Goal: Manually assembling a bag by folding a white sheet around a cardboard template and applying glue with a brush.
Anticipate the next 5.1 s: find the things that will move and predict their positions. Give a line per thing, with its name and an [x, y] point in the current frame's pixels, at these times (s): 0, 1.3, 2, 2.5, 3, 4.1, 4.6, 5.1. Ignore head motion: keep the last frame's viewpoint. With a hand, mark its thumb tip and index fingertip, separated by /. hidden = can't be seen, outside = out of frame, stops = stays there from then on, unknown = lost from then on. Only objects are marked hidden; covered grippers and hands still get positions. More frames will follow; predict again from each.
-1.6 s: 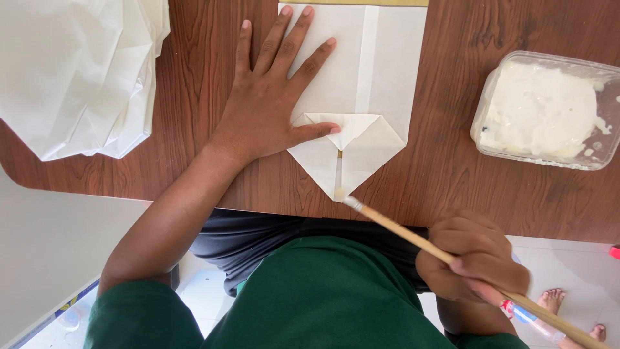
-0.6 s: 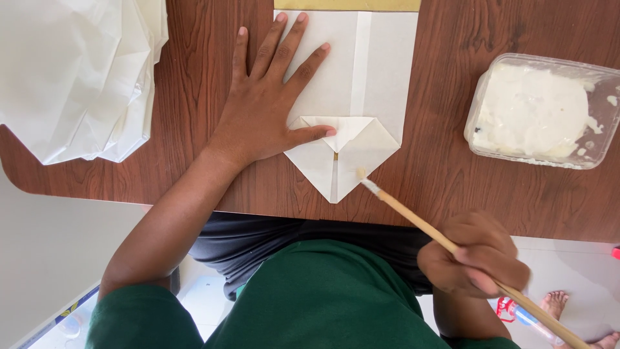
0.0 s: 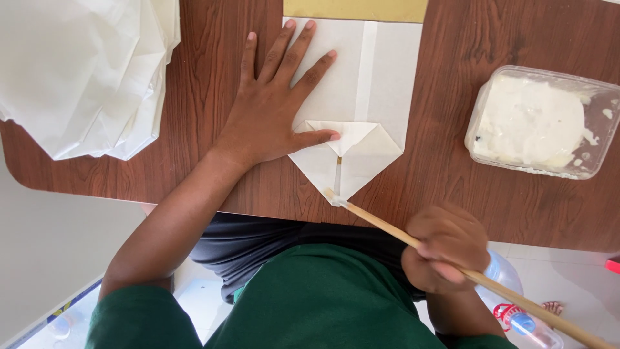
wooden glue brush: [465, 271] [479, 276] [500, 217] [603, 160] [563, 151] stops
folded white paper bag: [350, 107] [350, 107] [350, 107] [350, 107] [350, 107] [348, 95] stops
left hand: [343, 134]/[335, 50] [343, 134]/[336, 50] [344, 133]/[336, 50] [346, 133]/[340, 50] [344, 134]/[335, 50] [330, 134]/[331, 110] [335, 153]/[329, 142] [336, 141]/[330, 142]
right hand: [449, 263]/[427, 249] [482, 287]/[458, 260] [544, 231]/[515, 216] outside [481, 208]/[479, 225] [350, 160]/[351, 165] [344, 151]/[346, 144] [345, 150]/[350, 143]

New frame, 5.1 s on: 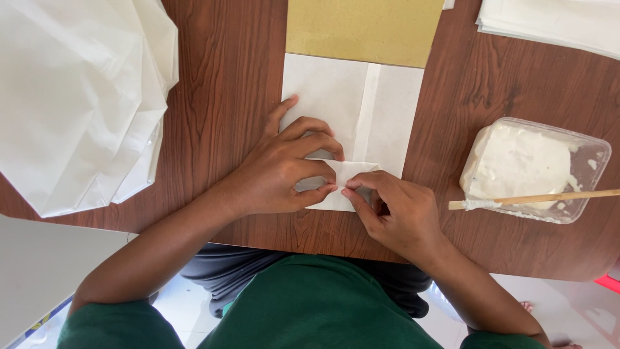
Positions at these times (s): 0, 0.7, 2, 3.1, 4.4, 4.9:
left hand: [338, 183]/[332, 184] [335, 176]/[326, 182] [318, 214]/[340, 190] [307, 213]/[337, 186] [306, 219]/[343, 165] [305, 218]/[339, 163]
right hand: [346, 191]/[351, 185] [348, 185]/[351, 186] [350, 215]/[359, 184] [308, 205]/[351, 159] [349, 202]/[353, 168] [331, 188]/[352, 159]

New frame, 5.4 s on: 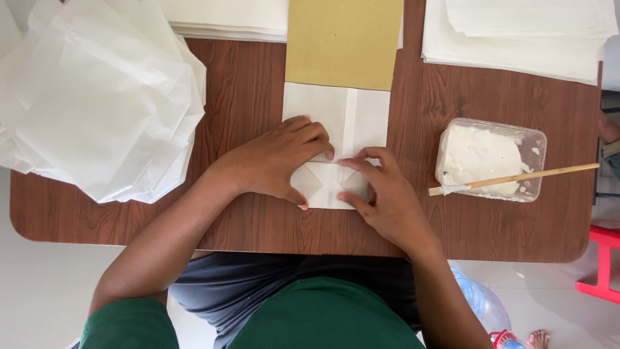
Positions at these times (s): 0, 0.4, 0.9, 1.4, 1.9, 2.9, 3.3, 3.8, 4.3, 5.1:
yellow cardboard template: [341, 58] [341, 58] [341, 58] [365, 75] [147, 171] outside outside outside outside [353, 182]
folded white paper bag: [336, 143] [337, 146] [335, 151] [347, 161] [323, 235] [281, 202] [192, 120] [154, 99] [91, 52] [91, 52]
left hand: [304, 213]/[327, 157] [307, 215]/[326, 173] [317, 231]/[321, 203] [320, 244]/[322, 212] [172, 311]/[172, 256] outside outside outside outside [319, 50]/[319, 5]
right hand: [340, 195]/[341, 167] [342, 187]/[349, 175] [353, 220]/[364, 206] [355, 228]/[401, 196] [418, 264]/[436, 219] [351, 245]/[343, 250] [252, 175]/[255, 170] [195, 149]/[216, 157] [317, 232]/[298, 209] [414, 226]/[385, 212]

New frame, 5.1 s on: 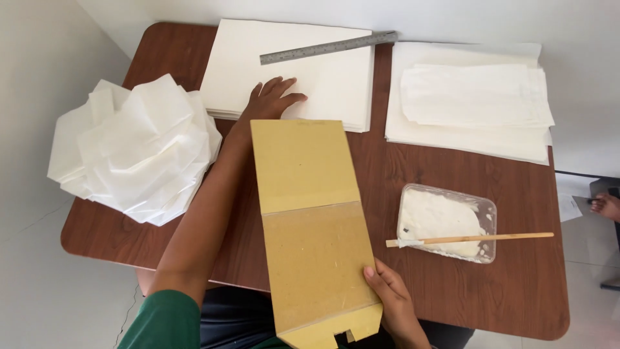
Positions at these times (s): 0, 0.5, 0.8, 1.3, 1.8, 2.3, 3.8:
yellow cardboard template: [315, 225] [316, 225] [319, 220] [320, 221] [417, 202] [399, 224] [300, 182]
white paper sheet: [293, 73] [295, 73] [303, 69] [280, 75] [240, 85] [284, 213] [224, 209]
left hand: [301, 127]/[302, 99] [291, 94]/[292, 97] [310, 80]/[293, 77] unknown
right hand: [367, 269]/[347, 257] [370, 264]/[351, 260] [373, 265]/[354, 260] [376, 266]/[357, 259] [412, 295]/[415, 306] [428, 311]/[410, 310] [290, 270]/[303, 233]

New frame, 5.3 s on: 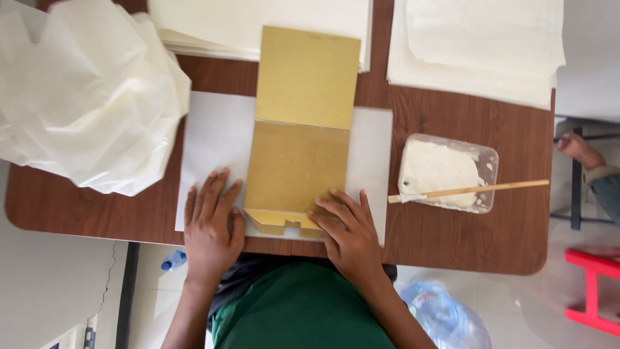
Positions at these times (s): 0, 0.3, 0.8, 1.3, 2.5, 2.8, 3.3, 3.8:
yellow cardboard template: [302, 131] [307, 133] [304, 124] [303, 106] stops
white paper sheet: [228, 145] [225, 154] [223, 159] [221, 148] stops
left hand: [235, 209]/[242, 183] [232, 216]/[239, 192] [239, 207]/[236, 189] [241, 200]/[232, 173] stops
right hand: [319, 223]/[309, 217] [328, 224]/[316, 216] [316, 231]/[312, 201] [319, 216]/[319, 188] [320, 217]/[315, 193] stops

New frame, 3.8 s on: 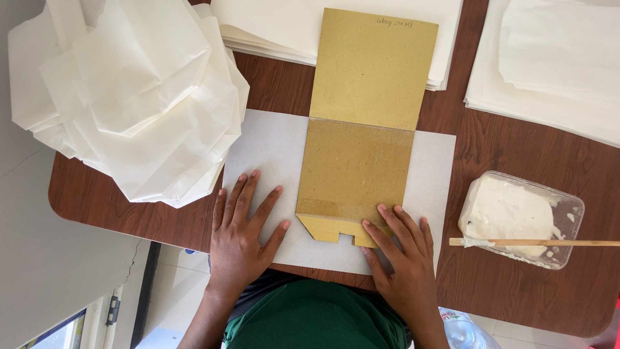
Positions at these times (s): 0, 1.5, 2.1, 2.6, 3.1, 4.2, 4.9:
white paper sheet: [271, 165] [269, 187] [331, 201] [351, 196] [356, 204] [357, 193] [356, 198]
left hand: [285, 221]/[278, 187] [257, 250]/[213, 222] [307, 264]/[305, 254] [351, 275]/[353, 266] [339, 226]/[355, 173] [343, 235]/[367, 168] [347, 237]/[367, 163]

